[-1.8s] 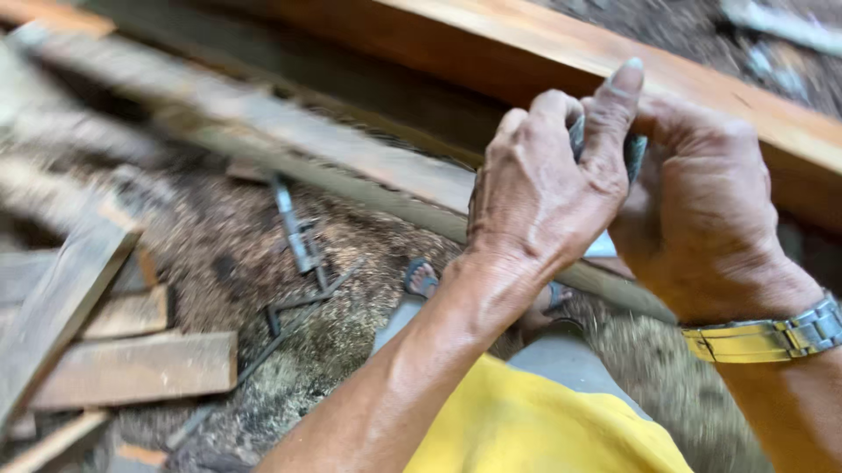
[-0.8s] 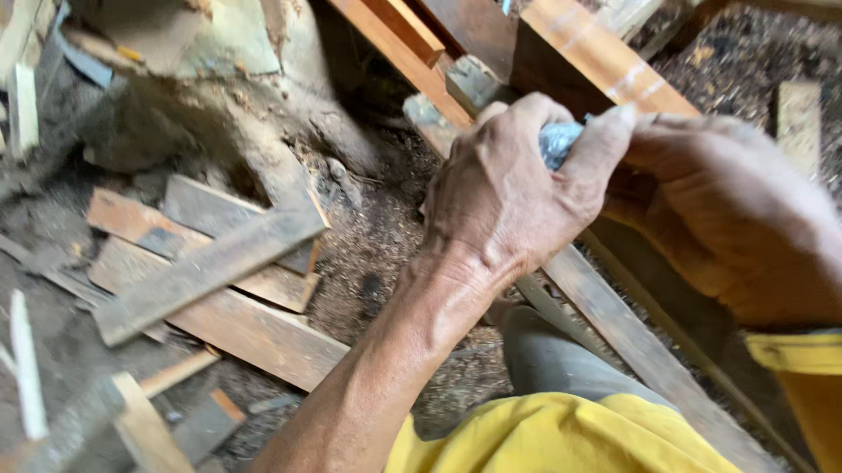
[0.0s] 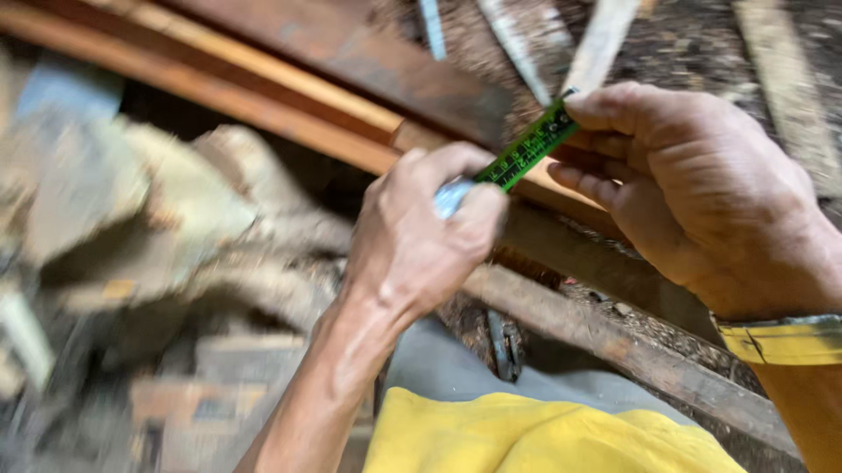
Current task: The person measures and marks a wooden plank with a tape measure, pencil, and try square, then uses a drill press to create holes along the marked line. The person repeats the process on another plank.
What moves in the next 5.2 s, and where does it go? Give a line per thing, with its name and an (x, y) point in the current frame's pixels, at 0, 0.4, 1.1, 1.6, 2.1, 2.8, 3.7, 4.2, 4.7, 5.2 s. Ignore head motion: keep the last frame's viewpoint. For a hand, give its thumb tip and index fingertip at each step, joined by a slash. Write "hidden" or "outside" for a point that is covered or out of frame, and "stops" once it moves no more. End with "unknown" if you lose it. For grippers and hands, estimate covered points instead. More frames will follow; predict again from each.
tape measure with green blade: (454, 197) (369, 120) (389, 93) (400, 74) (416, 106) (428, 117) (431, 117) (417, 139) stops
left hand: (480, 191)/(489, 178) (390, 115)/(402, 113) (388, 76)/(395, 88) (397, 59)/(405, 65) (418, 84)/(424, 89) (428, 99)/(431, 103) (434, 100)/(433, 107) (422, 115)/(419, 123) (418, 124)/(414, 134) (421, 126)/(420, 135)
right hand: (591, 94)/(571, 108) (473, 16)/(469, 26) (432, 24)/(427, 32) (451, 34)/(462, 47) (499, 82)/(530, 95) (497, 70)/(525, 76) (499, 70)/(524, 71) (454, 101)/(465, 81) (444, 128)/(455, 113) (450, 141)/(460, 130)

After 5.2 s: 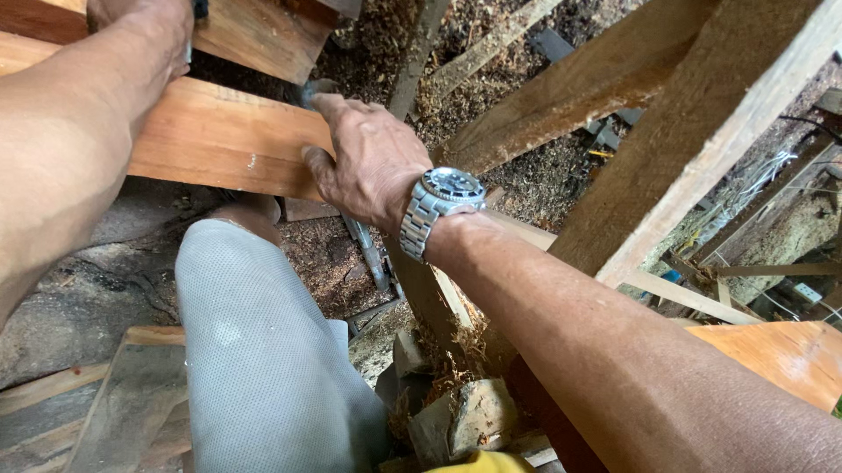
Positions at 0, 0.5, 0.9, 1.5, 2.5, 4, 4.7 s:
tape measure with green blade: (188, 29) (179, 20) (112, 320) outside hidden outside outside
left hand: outside/(169, 2) outside/(197, 7) (128, 223)/(146, 221) outside outside (708, 444)/(747, 429) (776, 471)/(797, 467)
right hand: (315, 155)/(324, 98) (302, 128)/(312, 70) (355, 313)/(373, 269) outside/(444, 437) outside outside outside

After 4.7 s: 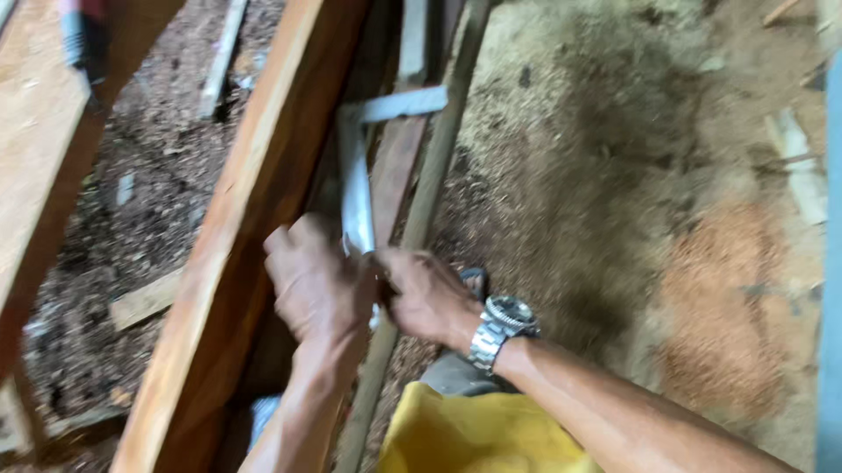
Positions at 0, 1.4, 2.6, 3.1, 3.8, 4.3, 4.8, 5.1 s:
long reddish wooden plank: (263, 197) outside outside outside outside outside outside outside
left hand: (355, 246)/(324, 234) outside outside outside outside outside outside outside
right hand: (390, 282)/(378, 266) outside outside outside outside outside outside outside

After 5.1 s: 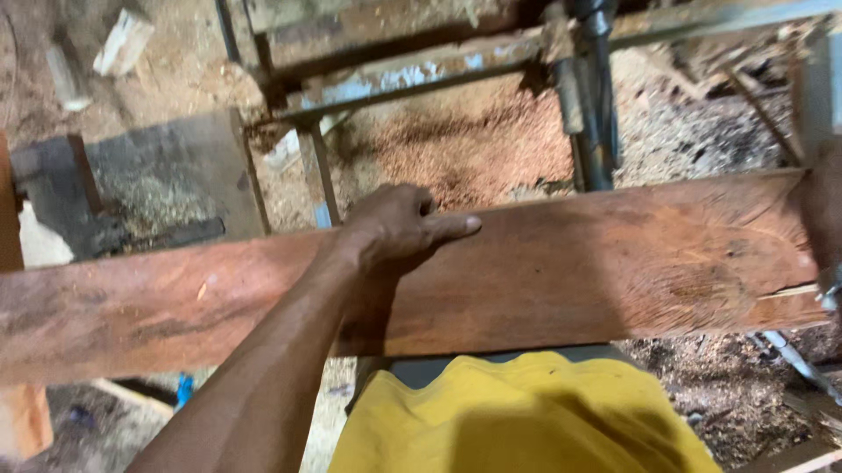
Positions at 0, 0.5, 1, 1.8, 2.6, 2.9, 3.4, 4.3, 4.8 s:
long reddish wooden plank: (382, 289) (396, 286) (378, 276) (395, 275) (430, 258) (426, 265) (416, 277) (453, 272) (492, 270)
left hand: (477, 221)/(424, 235) (582, 204)/(515, 226) (534, 202)/(477, 224) (546, 191)/(486, 218) (549, 179)/(493, 205) (557, 175)/(504, 178) (577, 241)/(546, 222) (562, 240)/(541, 232) (562, 241)/(549, 240)
right hand: (801, 129)/(801, 145) (766, 138)/(769, 157) (727, 148)/(723, 167) (733, 143)/(725, 159) (702, 104)/(697, 137) (694, 116)/(712, 154) (700, 120)/(735, 130) (683, 96)/(711, 119) (673, 133)/(701, 150)

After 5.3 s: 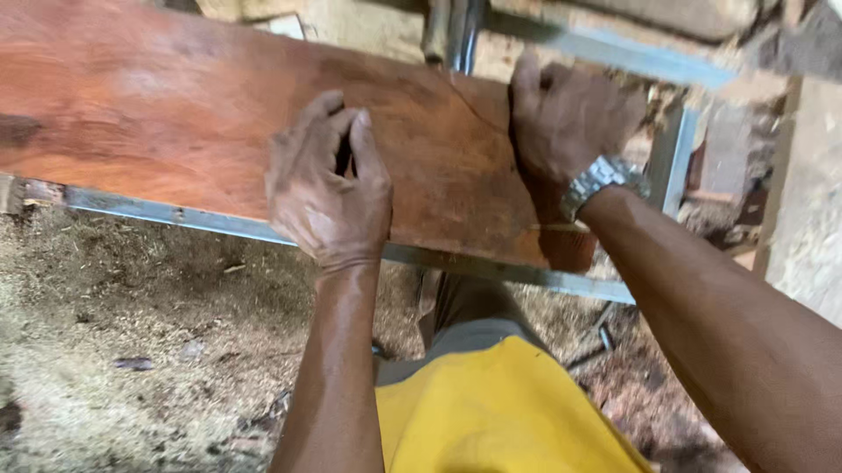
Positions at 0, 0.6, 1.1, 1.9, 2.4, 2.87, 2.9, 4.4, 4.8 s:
long reddish wooden plank: (276, 125) (224, 136) (192, 119) (205, 123) (207, 121) (206, 117) (207, 117) (227, 113) (228, 110)
left hand: (351, 105)/(349, 111) (180, 139)/(218, 187) (118, 111)/(191, 155) (126, 113)/(189, 157) (126, 109)/(184, 162) (128, 109)/(185, 165) (128, 109)/(185, 164) (134, 100)/(206, 146) (130, 96)/(204, 142)
right hand: (523, 51)/(544, 112) (525, 70)/(546, 128) (527, 61)/(540, 118) (538, 65)/(535, 127) (537, 62)/(537, 121) (537, 58)/(539, 120) (537, 57)/(541, 120) (540, 48)/(545, 106) (544, 50)/(544, 106)

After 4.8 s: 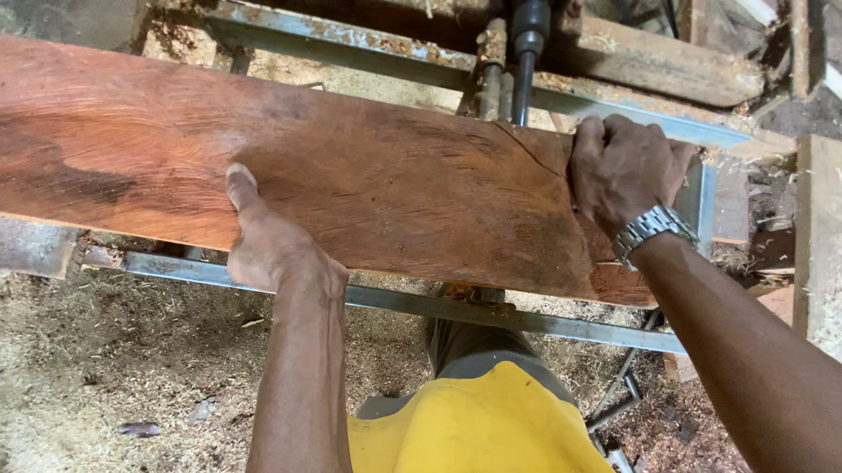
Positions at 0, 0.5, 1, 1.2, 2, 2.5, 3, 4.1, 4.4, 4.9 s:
long reddish wooden plank: (309, 176) (310, 174) (314, 170) (315, 168) (319, 167) (321, 161) (324, 157) stops
left hand: (227, 167)/(279, 205) (226, 166)/(281, 207) (228, 163)/(275, 210) (227, 164)/(273, 214) (227, 158)/(282, 204) (232, 154)/(286, 194) (233, 152)/(282, 192) (230, 149)/(275, 197) stops
right hand: (597, 116)/(599, 165) (595, 119)/(602, 163) (597, 114)/(600, 157) (598, 113)/(598, 153) (601, 109)/(602, 155) (601, 109)/(604, 149) (604, 102)/(604, 143) (610, 98)/(605, 134) (610, 99)/(605, 133) (604, 104)/(608, 133)

